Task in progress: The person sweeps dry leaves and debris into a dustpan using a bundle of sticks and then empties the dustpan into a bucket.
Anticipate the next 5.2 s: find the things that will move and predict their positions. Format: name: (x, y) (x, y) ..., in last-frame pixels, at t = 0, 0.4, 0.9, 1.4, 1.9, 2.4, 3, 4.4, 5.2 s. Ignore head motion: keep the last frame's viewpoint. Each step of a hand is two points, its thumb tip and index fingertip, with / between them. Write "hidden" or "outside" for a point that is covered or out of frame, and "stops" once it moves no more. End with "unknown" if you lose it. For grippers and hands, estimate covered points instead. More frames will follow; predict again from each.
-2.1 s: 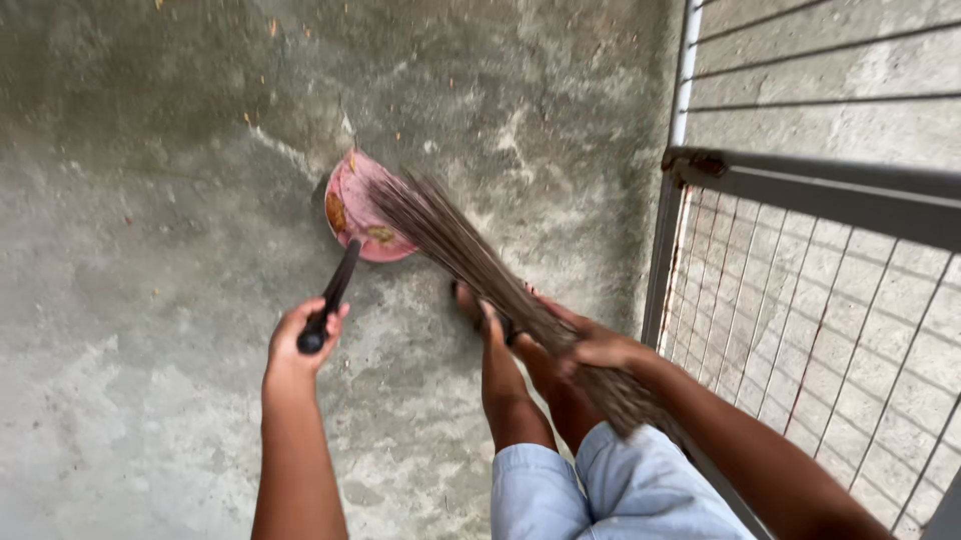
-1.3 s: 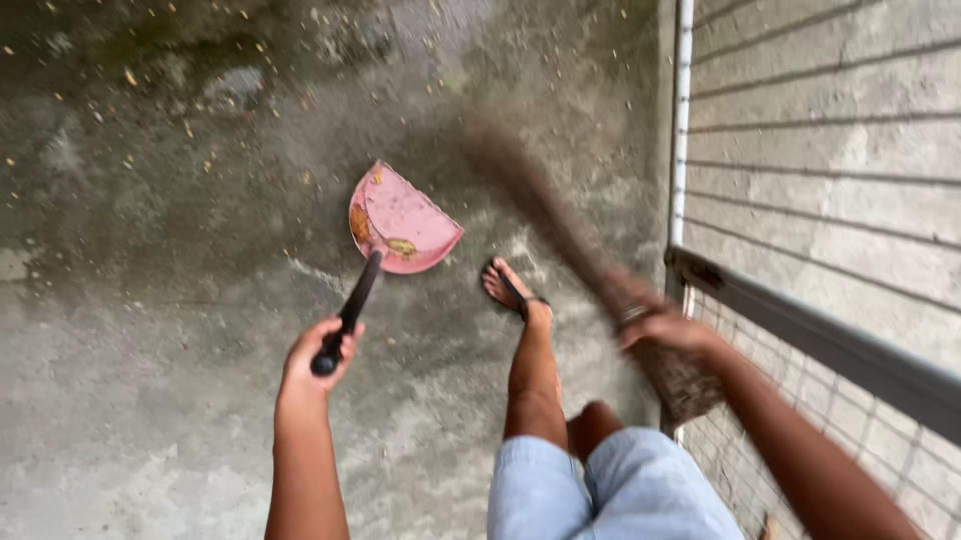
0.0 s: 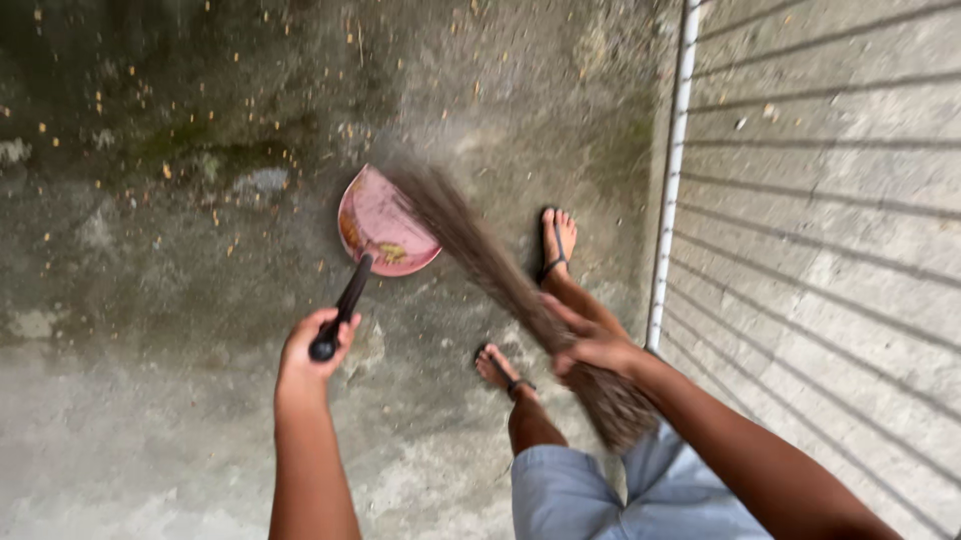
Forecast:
pink dustpan with black handle: (384, 229) (404, 150) (404, 106) (388, 72) outside outside outside outside outside
broom made of bundled sticks: (514, 295) (597, 159) (676, 42) (626, 71) (512, 24) outside outside outside outside
left hand: (330, 310)/(345, 312) (349, 241)/(361, 246) (345, 202)/(350, 203) (322, 192)/(323, 188) (278, 78)/(297, 89) outside/(322, 14) outside outside outside
right hand: (560, 365)/(544, 302) (609, 208)/(624, 161) (651, 133)/(685, 90) (662, 157)/(657, 96) (549, 64)/(536, 43) outside outside outside outside

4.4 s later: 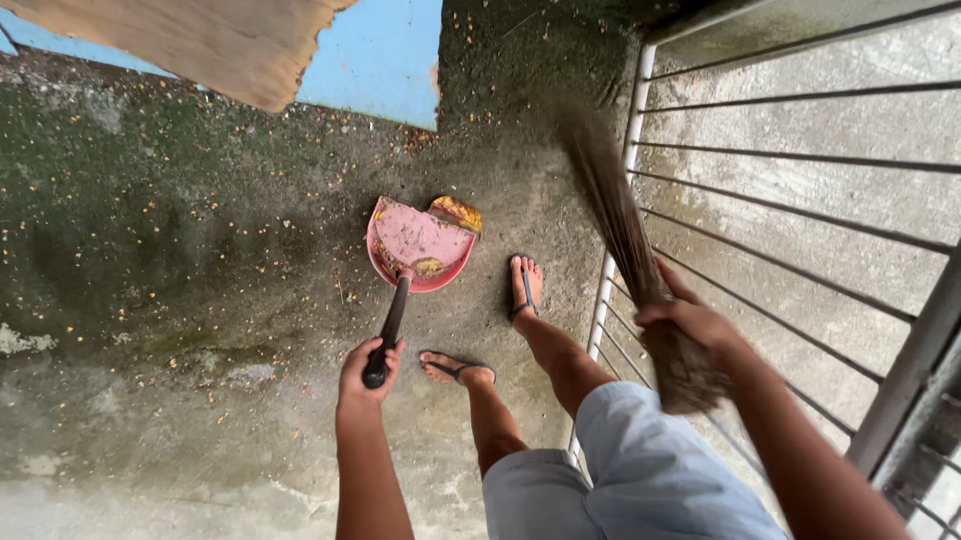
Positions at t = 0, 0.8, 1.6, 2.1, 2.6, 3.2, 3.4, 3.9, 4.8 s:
pink dustpan with black handle: (417, 251) (388, 274) (350, 315) (293, 383) (271, 402) (241, 417) (238, 418) (233, 450) (207, 463)
broom made of bundled sticks: (634, 262) (530, 202) (419, 395) (451, 336) (347, 477) (299, 471) (304, 479) (262, 511) (260, 489)
left hand: (377, 340)/(389, 340) (346, 358)/(365, 354) (331, 389)/(347, 388) (280, 467)/(289, 460) (262, 482)/(282, 472) (231, 488)/(250, 479) (229, 507)/(251, 496) (231, 508)/(246, 502) outside/(229, 528)
right hand: (642, 319)/(654, 262) (531, 286)/(527, 224) (462, 451)/(446, 379) (450, 428)/(458, 356) (364, 531)/(369, 476) (324, 494)/(321, 432) outside/(332, 468) outside/(281, 526) (285, 524)/(287, 477)

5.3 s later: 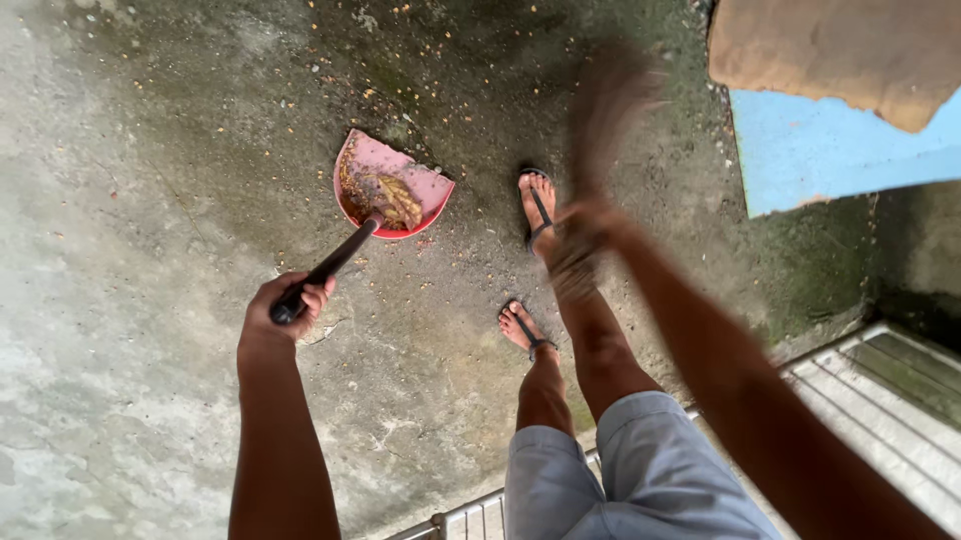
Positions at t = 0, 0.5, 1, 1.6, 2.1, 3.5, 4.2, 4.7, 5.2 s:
pink dustpan with black handle: (387, 191) (364, 139) (346, 105) (303, 57) outside outside outside outside (360, 132)
broom made of bundled sticks: (589, 177) (674, 93) (497, 134) (437, 54) outside outside outside outside outside
left hand: (302, 277)/(330, 279) (286, 243)/(304, 247) (276, 204)/(306, 211) (227, 161)/(258, 173) (162, 50)/(197, 61) outside (266, 25)/(287, 6) (335, 77)/(353, 58) (422, 222)/(439, 206)
right hand: (591, 206)/(596, 202) (664, 178)/(667, 172) (529, 185)/(521, 167) (490, 89)/(485, 75) outside outside outside outside outside

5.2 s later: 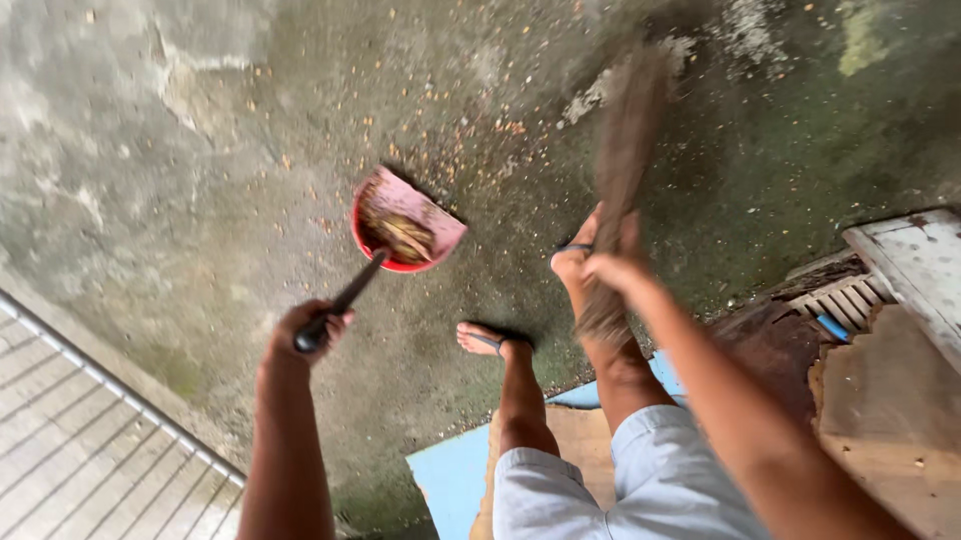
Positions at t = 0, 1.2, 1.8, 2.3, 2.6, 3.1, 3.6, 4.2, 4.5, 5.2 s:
pink dustpan with black handle: (402, 225) (301, 261) (268, 284) (253, 295) (250, 313) (247, 331) (244, 332) (254, 354) (248, 361) (264, 384)
broom made of bundled sticks: (619, 202) (411, 327) (445, 228) (305, 393) (364, 311) (297, 398) (314, 341) (230, 299) (291, 380) (295, 434)
left hand: (332, 304)/(351, 311) (252, 324)/(268, 329) (226, 375)/(238, 369) (233, 373)/(252, 375) (225, 396)/(241, 396) (234, 415)/(252, 415) (244, 412)/(264, 405) (255, 431)/(271, 424) (259, 437)/(277, 429) (283, 456)/(297, 451)
right hand: (595, 252)/(635, 202) (401, 378)/(423, 345) (441, 309)/(462, 264) (326, 464)/(341, 381) (361, 388)/(389, 317) (322, 448)/(305, 370) (351, 396)/(343, 333) (279, 341)/(250, 287) (327, 418)/(298, 356) (327, 479)/(313, 411)

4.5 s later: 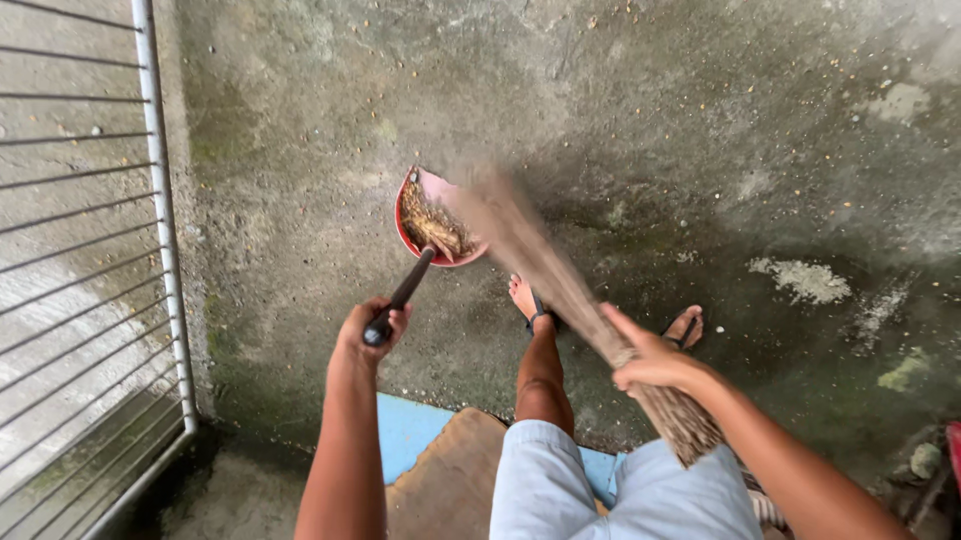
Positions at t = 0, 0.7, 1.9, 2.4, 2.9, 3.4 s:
pink dustpan with black handle: (437, 224) (409, 249) (419, 335) (422, 349) (422, 371) (430, 292)
broom made of bundled sticks: (578, 312) (512, 351) (445, 267) (476, 318) (512, 445) (595, 389)
left hand: (387, 299)/(404, 305) (371, 329)/(384, 334) (409, 417)/(425, 412) (424, 445)/(436, 439) (440, 450)/(449, 450) (465, 443)/(452, 415)
right hand: (619, 380)/(605, 299) (554, 425)/(542, 344) (500, 324)/(472, 268) (538, 374)/(495, 303) (564, 496)/(532, 421) (652, 485)/(629, 364)

